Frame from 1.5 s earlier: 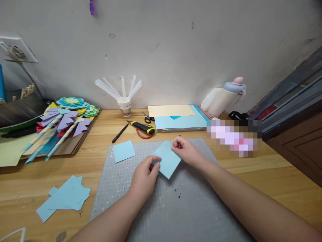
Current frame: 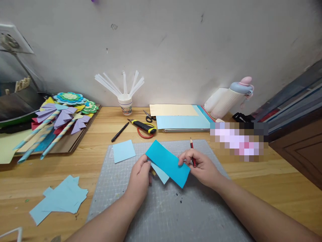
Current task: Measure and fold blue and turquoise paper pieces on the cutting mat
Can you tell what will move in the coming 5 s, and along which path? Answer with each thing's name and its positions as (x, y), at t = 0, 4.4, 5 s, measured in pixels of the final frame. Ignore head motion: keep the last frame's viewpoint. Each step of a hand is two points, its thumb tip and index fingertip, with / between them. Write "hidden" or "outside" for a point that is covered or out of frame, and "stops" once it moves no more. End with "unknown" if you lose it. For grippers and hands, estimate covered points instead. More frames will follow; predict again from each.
turquoise paper strip: (168, 163) outside outside
light blue paper square: (161, 173) (181, 168) (181, 168)
red and black pencil: (193, 153) (181, 207) (150, 216)
slim yellowish craft tool: (153, 173) outside outside
left hand: (153, 160)/(155, 164) outside outside
right hand: (185, 163)/(189, 166) (168, 227)/(164, 212) (137, 232)/(151, 228)

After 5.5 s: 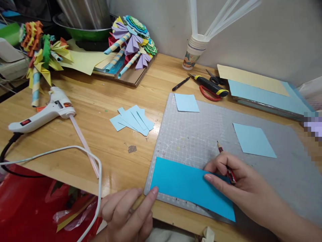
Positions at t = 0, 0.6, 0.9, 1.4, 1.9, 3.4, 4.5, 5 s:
left hand: (142, 204)/(153, 193) (142, 203)/(154, 192) (141, 204)/(155, 195) (143, 203)/(156, 194) (143, 202)/(156, 193) (159, 192)/(159, 201) (145, 203)/(158, 194) (145, 204)/(159, 194)
right hand: (207, 173)/(224, 178) (207, 176)/(223, 183) (206, 176)/(222, 181) (205, 176)/(221, 182) (207, 176)/(221, 182) (210, 175)/(216, 180) stops

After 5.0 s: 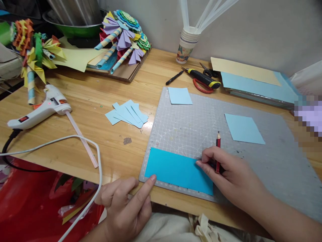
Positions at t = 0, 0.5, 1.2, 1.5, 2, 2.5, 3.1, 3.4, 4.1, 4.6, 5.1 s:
turquoise paper strip: (178, 171) (178, 171) (178, 170) (178, 170) (179, 169) (178, 165) (178, 164) (178, 164) (174, 168) (171, 173) (190, 149)
red and black pencil: (218, 152) (218, 151) (218, 151) (217, 151) (282, 171) (193, 188) (191, 193) (192, 191) (220, 173) (166, 144) (245, 123)
left hand: (140, 189)/(152, 179) (141, 189)/(153, 179) (141, 187)/(154, 179) (150, 188)/(156, 178) (155, 187)/(159, 179) (155, 189)/(161, 179) (156, 189)/(162, 178) (156, 188)/(161, 179) (157, 191)/(162, 178) (154, 196)/(161, 176) (171, 159)/(168, 142)
right hand: (200, 163)/(205, 167) (201, 163)/(205, 167) (200, 162)/(205, 165) (200, 163)/(204, 167) (304, 184)/(257, 163) (180, 189)/(183, 192) (180, 190)/(185, 200) (180, 188)/(184, 197) (208, 168)/(197, 167) (159, 155)/(165, 147) (203, 143)/(243, 137)

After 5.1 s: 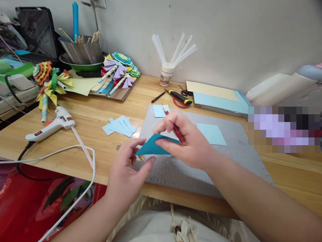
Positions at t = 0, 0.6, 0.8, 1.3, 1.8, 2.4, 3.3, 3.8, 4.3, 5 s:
turquoise paper strip: (156, 146) (174, 154) (173, 152) stops
red and black pencil: (176, 128) (189, 152) (186, 148) (184, 145) stops
left hand: (149, 156)/(145, 144) (162, 174)/(163, 161) (166, 181)/(172, 167) (169, 184)/(173, 166) (169, 184)/(173, 169) (169, 184)/(173, 168) (169, 185)/(174, 173) (167, 186)/(172, 175) stops
right hand: (160, 141)/(172, 135) (180, 160)/(184, 159) (178, 154)/(180, 151) (177, 152)/(179, 151) (177, 152)/(178, 151) (177, 151)/(178, 149) stops

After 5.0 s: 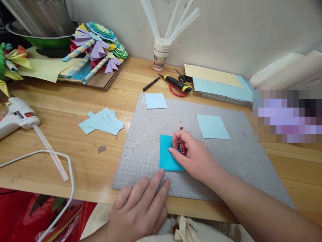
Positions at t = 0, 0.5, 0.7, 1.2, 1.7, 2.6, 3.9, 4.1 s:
red and black pencil: (182, 141) (182, 140) (181, 140) (181, 141) (181, 141) (181, 192) (199, 193) (204, 186)
left hand: (161, 196)/(168, 182) (166, 188)/(169, 168) (165, 187)/(164, 169) (166, 189)/(166, 174) (167, 188)/(166, 175) (157, 186)/(166, 177) (159, 177)/(157, 179) (159, 178)/(158, 179)
right hand: (173, 149)/(174, 146) (173, 149)/(173, 147) (173, 149)/(173, 146) (173, 148)/(173, 146) (173, 149)/(173, 146) (180, 201)/(172, 201) (209, 205)/(186, 176) (208, 195)/(188, 177)

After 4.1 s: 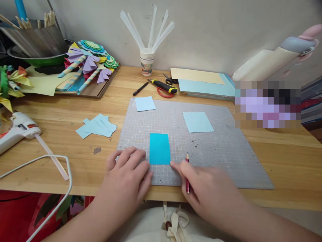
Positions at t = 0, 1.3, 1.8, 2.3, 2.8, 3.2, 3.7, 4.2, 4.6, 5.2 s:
turquoise paper strip: (160, 149) (166, 154) (172, 157) (176, 159) (170, 167) (177, 168) (174, 149) (166, 168) (165, 153) (169, 165)
red and black pencil: (187, 173) (191, 150) (192, 152) (208, 140) (192, 155) (202, 152) (208, 133) (200, 138) (193, 145) (191, 145)
left hand: (147, 170)/(148, 172) (158, 153)/(165, 158) (167, 162)/(174, 167) (160, 166)/(167, 172) (162, 162)/(168, 163) (155, 159)/(158, 167) (167, 159)/(158, 163) (160, 152)/(158, 150) (160, 151)/(157, 142) (149, 144)/(154, 142)
right hand: (190, 181)/(174, 168) (178, 156)/(173, 157) (185, 163)/(179, 167) (198, 149)/(195, 155) (179, 161)/(178, 166) (188, 158)/(188, 168) (193, 135)/(193, 143) (183, 149)/(179, 135) (177, 148)/(171, 148) (178, 148)/(170, 150)

